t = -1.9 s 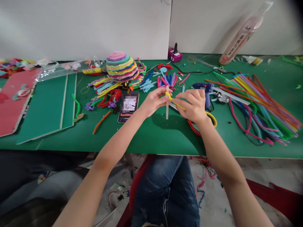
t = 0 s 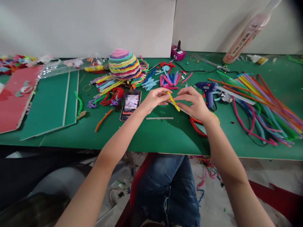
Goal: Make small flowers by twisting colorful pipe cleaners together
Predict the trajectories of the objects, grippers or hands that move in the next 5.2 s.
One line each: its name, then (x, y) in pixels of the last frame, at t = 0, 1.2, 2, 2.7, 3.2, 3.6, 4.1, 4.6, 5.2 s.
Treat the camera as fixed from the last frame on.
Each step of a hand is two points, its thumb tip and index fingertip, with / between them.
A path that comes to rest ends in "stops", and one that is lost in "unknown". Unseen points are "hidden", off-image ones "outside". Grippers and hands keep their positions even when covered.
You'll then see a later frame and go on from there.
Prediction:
yellow pipe cleaner: (171, 98) (168, 104) (167, 105) (167, 106) (168, 104) (168, 104) (173, 104) (173, 101) (172, 99)
left hand: (171, 96)/(172, 93) (169, 100)/(166, 99) (167, 100)/(166, 100) (167, 102)/(165, 102) (168, 101)/(165, 100) (168, 100)/(165, 100) (171, 102)/(168, 102) (173, 99)/(170, 100) (170, 97)/(169, 98)
right hand: (177, 103)/(173, 100) (174, 111)/(168, 112) (173, 113)/(169, 116) (172, 115)/(168, 118) (172, 111)/(169, 113) (172, 110)/(171, 112) (176, 106)/(176, 110) (175, 103)/(174, 105) (178, 100)/(175, 101)

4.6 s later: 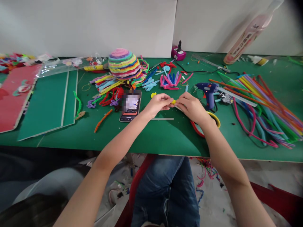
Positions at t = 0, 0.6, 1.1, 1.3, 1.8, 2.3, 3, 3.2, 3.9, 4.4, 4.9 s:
left hand: (174, 100)/(171, 101) (171, 98)/(170, 98) (172, 98)/(170, 98) (173, 93)/(172, 95) (173, 98)/(172, 97) (172, 99)/(170, 98) (175, 100)/(173, 99) (174, 98)/(171, 98) (173, 94)/(167, 95) (174, 101)/(176, 103) (173, 102)/(173, 102)
right hand: (176, 104)/(174, 106) (179, 101)/(176, 102) (178, 102)/(179, 102) (179, 101)/(180, 103) (179, 102)/(182, 104) (173, 106)/(175, 103) (173, 104)/(174, 100) stops

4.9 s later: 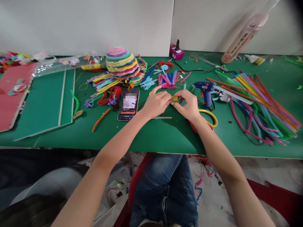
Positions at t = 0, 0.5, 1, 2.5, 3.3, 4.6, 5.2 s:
left hand: (171, 101)/(171, 101) (169, 97)/(173, 95) (173, 99)/(173, 104) (173, 101)/(172, 101) (171, 99)/(169, 104) (171, 100)/(174, 98) (171, 95)/(171, 100)
right hand: (177, 102)/(174, 100) (176, 99)/(175, 97) (176, 98)/(174, 95) (176, 101)/(171, 99) (177, 93)/(175, 98) (178, 94)/(175, 94) (174, 97)/(172, 95)

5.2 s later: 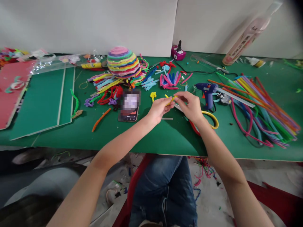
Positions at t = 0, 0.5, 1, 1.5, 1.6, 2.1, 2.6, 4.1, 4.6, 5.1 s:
yellow pipe cleaner: (173, 99) (176, 100) (173, 98) (174, 98) (174, 98) (174, 102) (173, 101) (175, 105) (176, 101) (178, 99)
left hand: (173, 96)/(172, 102) (177, 104)/(177, 103) (176, 103)/(175, 98) (178, 100)/(174, 97) (179, 100)/(173, 97) (180, 104)/(174, 101) (176, 99)/(173, 99) (174, 101)/(173, 101) (179, 102)/(173, 100) (178, 101)/(173, 97)
right hand: (176, 98)/(174, 96) (175, 101)/(177, 98) (176, 100)/(175, 99) (178, 99)/(177, 100) (178, 99)/(176, 99) (177, 103)/(178, 103) (176, 104)/(173, 106) (176, 103)/(175, 105) (176, 97)/(177, 101) (179, 94)/(179, 102)

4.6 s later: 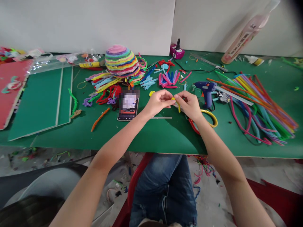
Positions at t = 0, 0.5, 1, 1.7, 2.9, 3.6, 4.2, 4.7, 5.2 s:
left hand: (178, 101)/(172, 99) (177, 100)/(171, 96) (174, 97)/(173, 94) (180, 101)/(177, 95) (172, 98)/(173, 101) (174, 103)/(173, 107) (171, 95)/(172, 101) (174, 100)/(171, 104) (172, 96)/(169, 102)
right hand: (174, 96)/(175, 100) (178, 93)/(178, 101) (175, 96)/(175, 99) (178, 93)/(182, 100) (173, 97)/(173, 100) (176, 98)/(174, 99) (176, 97)/(174, 94) (173, 100)/(174, 101) (183, 90)/(179, 90)

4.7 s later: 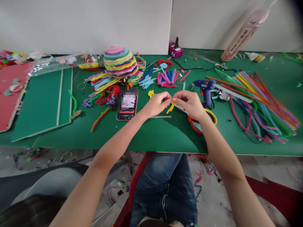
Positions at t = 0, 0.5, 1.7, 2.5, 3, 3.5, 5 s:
yellow pipe cleaner: (172, 103) (173, 97) (172, 103) (174, 104) (174, 99) (170, 103) (169, 101)
left hand: (172, 99)/(170, 103) (170, 95)/(167, 101) (172, 101)/(167, 108) (175, 105)/(173, 102) (171, 91)/(171, 97) (173, 101)/(170, 102) (171, 105)/(170, 101)
right hand: (171, 99)/(173, 100) (181, 89)/(177, 89) (176, 102)/(174, 102) (177, 101)/(176, 102) (179, 99)/(179, 99) (174, 101)/(172, 101) (171, 104)/(172, 105)

